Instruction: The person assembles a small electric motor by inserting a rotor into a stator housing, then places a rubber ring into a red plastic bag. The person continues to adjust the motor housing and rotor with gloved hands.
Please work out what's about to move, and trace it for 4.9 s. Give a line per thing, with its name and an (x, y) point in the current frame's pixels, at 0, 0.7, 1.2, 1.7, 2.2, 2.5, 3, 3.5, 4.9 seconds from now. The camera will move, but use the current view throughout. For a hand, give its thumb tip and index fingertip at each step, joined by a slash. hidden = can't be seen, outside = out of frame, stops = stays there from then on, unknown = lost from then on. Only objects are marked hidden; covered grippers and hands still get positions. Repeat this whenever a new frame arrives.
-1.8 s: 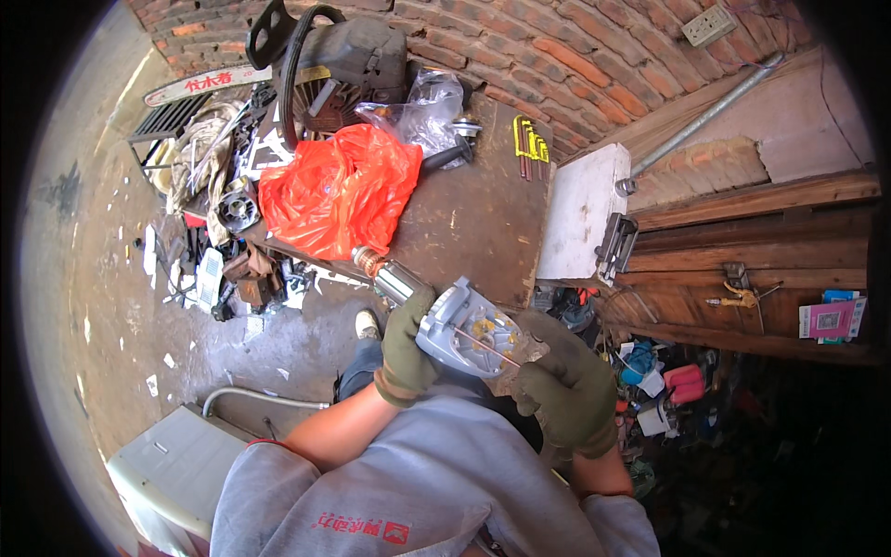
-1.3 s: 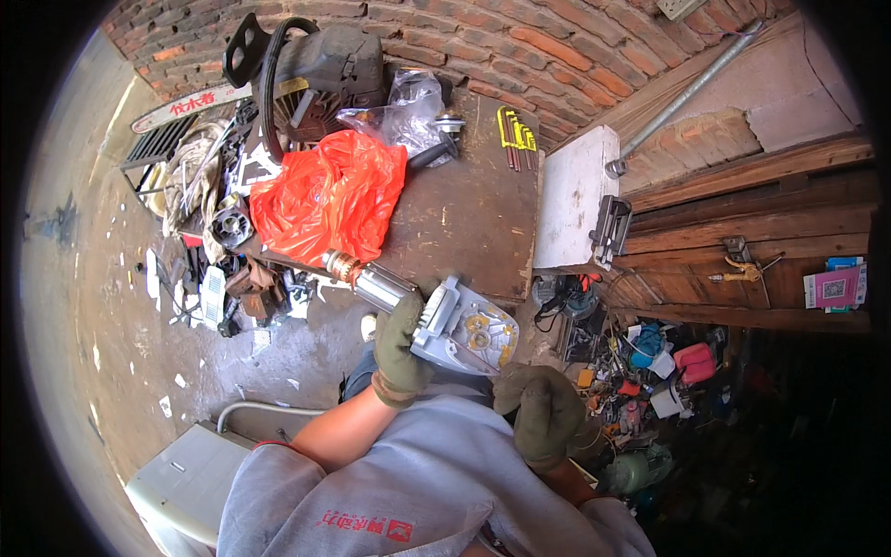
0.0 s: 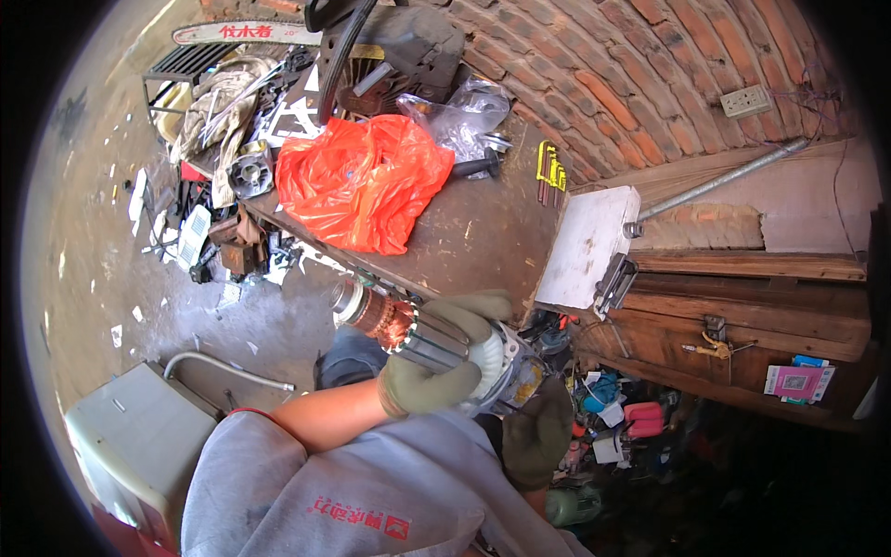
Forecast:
motor rotor with silver gear housing: (452, 348) (447, 343) (446, 337) stops
left hand: (472, 382)/(487, 334) (448, 364)/(466, 311) (426, 326)/(450, 301) (424, 318)/(453, 305) (431, 314)/(455, 302) (430, 312)/(455, 300) (429, 310)/(455, 303) (427, 307)/(462, 302) (435, 310)/(458, 307)
right hand: (546, 408)/(533, 391) (529, 403)/(509, 381) (506, 414)/(505, 377) (534, 387)/(491, 425) (510, 411)/(499, 415) (500, 419)/(512, 397) (525, 392)/(486, 418) (492, 417)/(512, 394) (509, 413)/(498, 406)

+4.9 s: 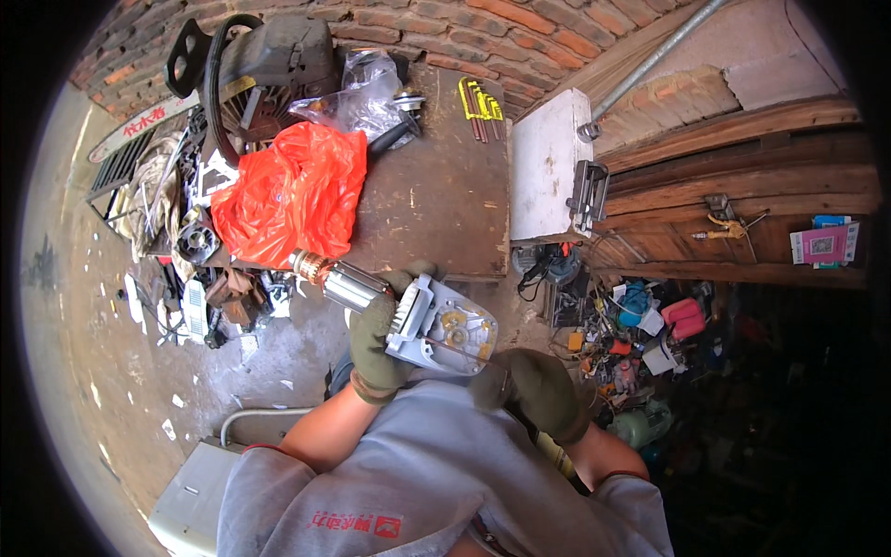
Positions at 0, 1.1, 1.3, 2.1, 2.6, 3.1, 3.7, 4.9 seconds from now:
motor rotor with silver gear housing: (405, 313) (406, 325) (413, 338) (417, 339) (416, 338) (410, 335) (402, 327) (402, 307)
thin hex key: (458, 352) (493, 375) (505, 388) (517, 385) (520, 390) (517, 384) (500, 385) (455, 322)
left hand: (381, 300)/(408, 286) (416, 337)/(430, 312) (426, 361)/(438, 322) (446, 358)/(441, 345) (444, 356)/(439, 348) (441, 348)/(437, 341) (422, 336)/(434, 324) (357, 282)/(408, 265)
right hand: (497, 378)/(489, 372) (503, 388)/(508, 376) (509, 397)/(513, 387) (515, 393)/(520, 373) (517, 391)/(520, 384) (521, 393)/(524, 376) (523, 368)/(510, 406) (497, 348)/(501, 349)

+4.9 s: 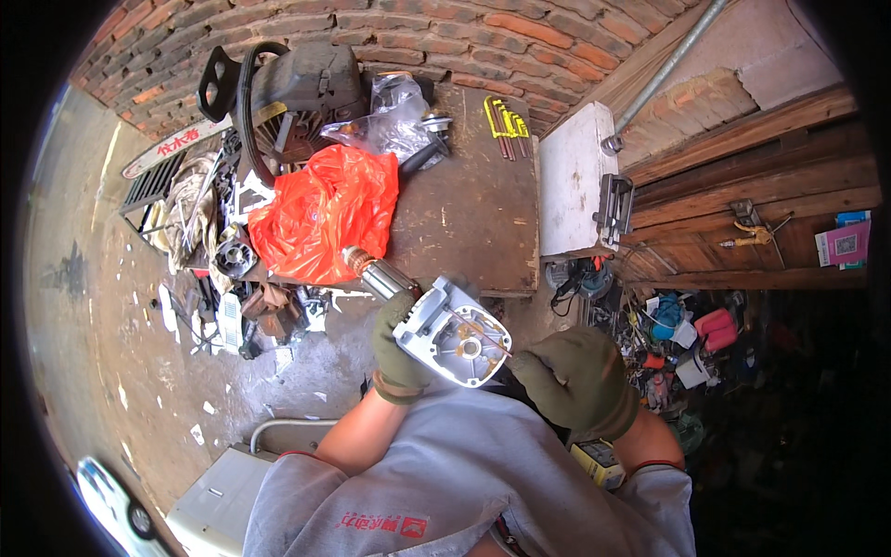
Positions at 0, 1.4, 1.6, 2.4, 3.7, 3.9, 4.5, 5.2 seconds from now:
motor rotor with silver gear housing: (434, 320) (439, 322) (435, 323) (436, 252) (446, 222) stops
thin hex key: (483, 334) (497, 336) (496, 335) hidden hidden hidden hidden (503, 218)
greasy round gear assembly: (436, 125) (436, 125) (436, 125) (436, 125) (427, 126) (427, 126) (444, 134) (500, 177)
left hand: (391, 296)/(440, 280) (406, 306)/(437, 287) (412, 309)/(441, 293) (425, 241)/(437, 236) (400, 105)/(387, 107) (393, 102)/(379, 106) (388, 105)/(372, 110) (381, 115)/(363, 116)
right hand: (522, 359)/(527, 360) (514, 373)/(528, 346) (514, 368)/(525, 343) (554, 313)/(556, 308) (408, 143)/(435, 138) (411, 143)/(434, 137) (428, 148)/(441, 133) (488, 193)/(511, 161)

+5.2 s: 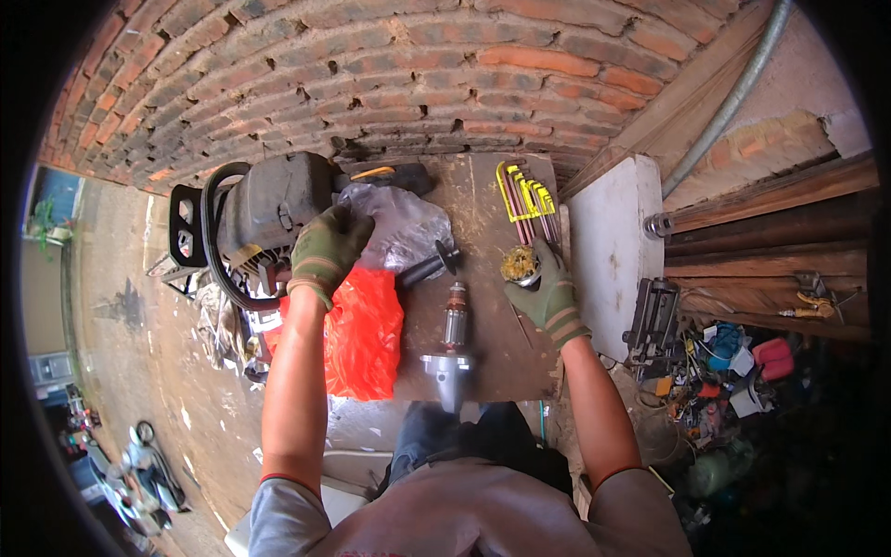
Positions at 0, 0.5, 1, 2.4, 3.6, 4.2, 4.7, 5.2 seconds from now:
red plastic bag with small parts: (352, 334) (352, 334) (352, 334) (341, 340) (364, 342) (367, 344) (363, 342) (379, 337)
left hand: (368, 224)/(353, 221) (319, 272)/(297, 245) (329, 341)/(310, 319) (371, 389)/(367, 377) (367, 369)/(330, 346) (362, 377)/(347, 363) (353, 359)/(345, 343) (356, 317)/(346, 304)
right hand: (509, 284)/(536, 238) (506, 289)/(532, 233) (505, 290)/(534, 233) (398, 354)/(383, 345) (404, 362)/(371, 312) (394, 349)/(389, 320) (362, 296)/(362, 279) (375, 299)/(379, 283)

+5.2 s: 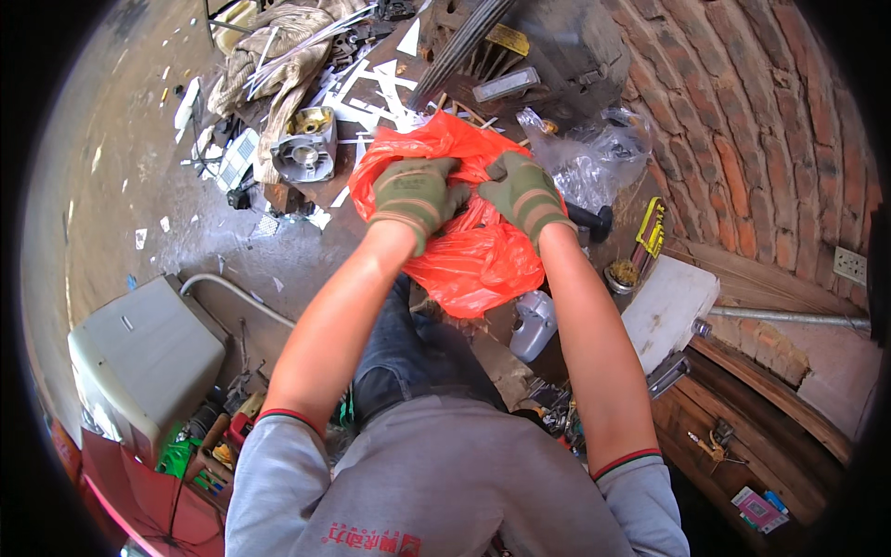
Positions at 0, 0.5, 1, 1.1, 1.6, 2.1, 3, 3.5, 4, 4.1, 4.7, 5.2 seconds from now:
red plastic bag with small parts: (452, 223) (458, 218) (456, 213) (458, 213) (456, 215) (458, 213) (455, 212) (454, 214) (456, 215) (456, 217) (469, 214) (469, 218)
left hand: (464, 190)/(449, 165) (448, 167)/(441, 164) (443, 169)/(434, 166) (440, 168)/(434, 166) (453, 195)/(442, 175) (432, 177)/(427, 172) (430, 236)/(426, 200) (407, 224)/(398, 197) (405, 251)/(407, 209) (409, 258)/(412, 216) (432, 295)/(446, 262) (429, 316)/(446, 285)
right hand: (483, 187)/(494, 175) (482, 183)/(484, 168) (488, 179)/(490, 171) (489, 179)/(491, 167) (471, 182)/(484, 169) (492, 174)/(493, 166) (458, 206)/(466, 193) (450, 210)/(444, 198) (446, 202)/(455, 198) (449, 197)/(456, 193) (513, 232)/(511, 218) (493, 289)/(503, 286)

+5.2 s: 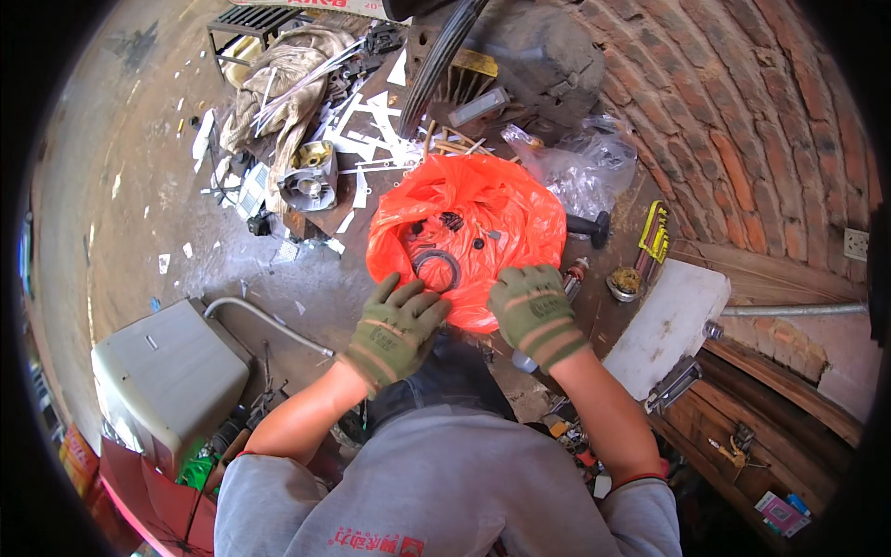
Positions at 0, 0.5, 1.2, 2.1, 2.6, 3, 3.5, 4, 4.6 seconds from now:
red plastic bag with small parts: (466, 237) (462, 238) (476, 258) (527, 266) (516, 290) (480, 261) (501, 260) (482, 249) (509, 253)
left hand: (433, 332)/(447, 302) (411, 304)/(417, 283) (406, 366)/(420, 352) (384, 190)/(388, 155) (443, 337)/(467, 289) (387, 244)/(412, 204) (390, 249)/(404, 205) (391, 239)/(392, 203) (377, 231)/(397, 213)
right hand: (494, 304)/(503, 301) (496, 341)/(506, 337) (525, 394)/(542, 378) (564, 419)/(591, 414) (540, 427)/(562, 412) (536, 420)/(546, 407) (557, 412)/(575, 404) (544, 386)/(558, 381) (528, 409)/(550, 387)

